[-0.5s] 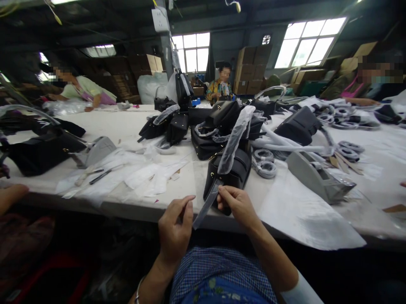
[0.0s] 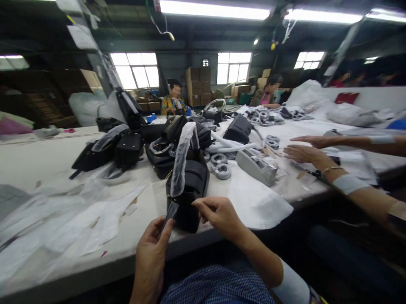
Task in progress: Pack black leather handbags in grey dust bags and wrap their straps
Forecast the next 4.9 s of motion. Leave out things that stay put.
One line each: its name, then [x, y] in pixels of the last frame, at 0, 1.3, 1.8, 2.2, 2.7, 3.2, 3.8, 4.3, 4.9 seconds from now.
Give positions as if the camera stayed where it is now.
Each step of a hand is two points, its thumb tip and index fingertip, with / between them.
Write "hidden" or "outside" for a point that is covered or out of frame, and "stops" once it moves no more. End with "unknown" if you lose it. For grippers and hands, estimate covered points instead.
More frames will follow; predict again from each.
left hand: [174, 219]/[169, 217] [176, 223]/[169, 220] [176, 223]/[172, 216] [175, 225]/[174, 217] [175, 227]/[176, 220] [177, 227]/[182, 236] [178, 230]/[181, 245] [175, 231]/[183, 237] [174, 229]/[180, 246]
right hand: [197, 201]/[195, 209] [274, 171]/[277, 180] [193, 216]/[187, 218] [175, 218]/[180, 187] [178, 218]/[193, 192] [184, 220]/[195, 189] [181, 221]/[184, 187] [164, 232]/[189, 192] [173, 215]/[188, 188]

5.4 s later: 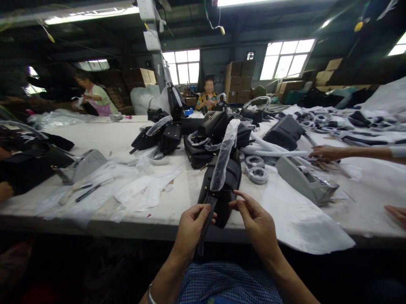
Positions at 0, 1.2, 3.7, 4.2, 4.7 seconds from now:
black leather handbag: [222, 182] [222, 188] hidden hidden [217, 197]
thin white protective sheet: hidden hidden hidden [287, 141] [262, 144]
left hand: [210, 205]/[214, 212] [261, 234]/[260, 198] unknown
right hand: [237, 200]/[235, 191] [236, 200]/[228, 200] [283, 139]/[288, 137] [298, 136]/[302, 136] [240, 151]/[239, 156]

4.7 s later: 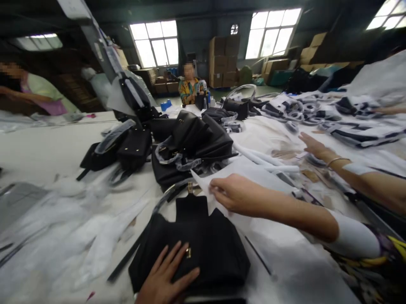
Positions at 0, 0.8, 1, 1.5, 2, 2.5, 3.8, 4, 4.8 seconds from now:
black leather handbag: [190, 247] [188, 254] [183, 254] [186, 249] [184, 251] [184, 251] [187, 249] [188, 250] [188, 231]
thin white protective sheet: [244, 177] [203, 228] [186, 225] [184, 245] [184, 246] [184, 247] [187, 245] [188, 247] [188, 231]
left hand: [176, 279]/[199, 270] [185, 291]/[197, 272] [184, 289]/[197, 272] [182, 291]/[195, 272] outside [181, 274]/[185, 246] [180, 282]/[186, 248] [177, 284]/[183, 248] [181, 229]/[182, 218]
right hand: [213, 190]/[214, 194] [231, 221]/[212, 217] [213, 247]/[195, 230] [202, 275]/[185, 249] [199, 282]/[185, 251] [198, 266]/[186, 248] [205, 268]/[189, 250] [207, 276]/[193, 251] [201, 230]/[201, 218]

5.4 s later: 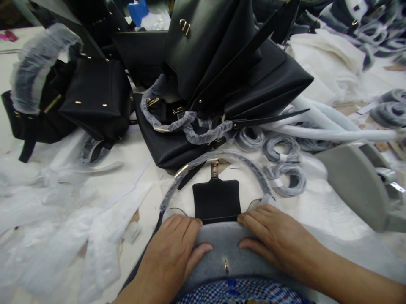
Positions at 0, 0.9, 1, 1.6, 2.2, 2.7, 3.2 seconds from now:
black leather handbag: [221, 245] [222, 242] [222, 248] [225, 259] [225, 280] [225, 273] [225, 277]
thin white protective sheet: [221, 250] [223, 251] [224, 252] [230, 265] [231, 283] [235, 295] [233, 300]
left hand: [211, 245]/[203, 228] [207, 226]/[207, 216] [208, 237]/[215, 227] [225, 289]/[227, 253] [229, 300]/[227, 260] outside/[232, 288] outside/[236, 299]
right hand: [241, 242]/[240, 228] [235, 220]/[241, 220] [235, 220]/[241, 218] [236, 215]/[237, 209] [243, 271]/[222, 272] [237, 275]/[220, 266] [225, 269]/[224, 267]

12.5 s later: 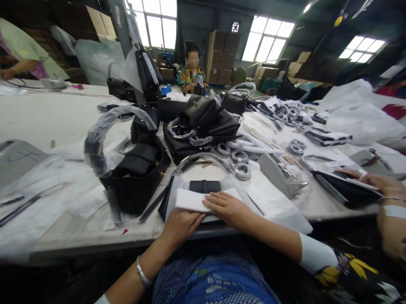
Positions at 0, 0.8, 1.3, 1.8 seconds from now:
white foam tube: hidden hidden [256, 147] [266, 159]
left hand: [203, 216]/[204, 212] [214, 220]/[217, 201] [199, 216]/[216, 204] [201, 214]/[216, 203]
right hand: [214, 213]/[203, 204] [214, 217]/[208, 210] [256, 147]/[254, 148] [292, 163]/[279, 158]

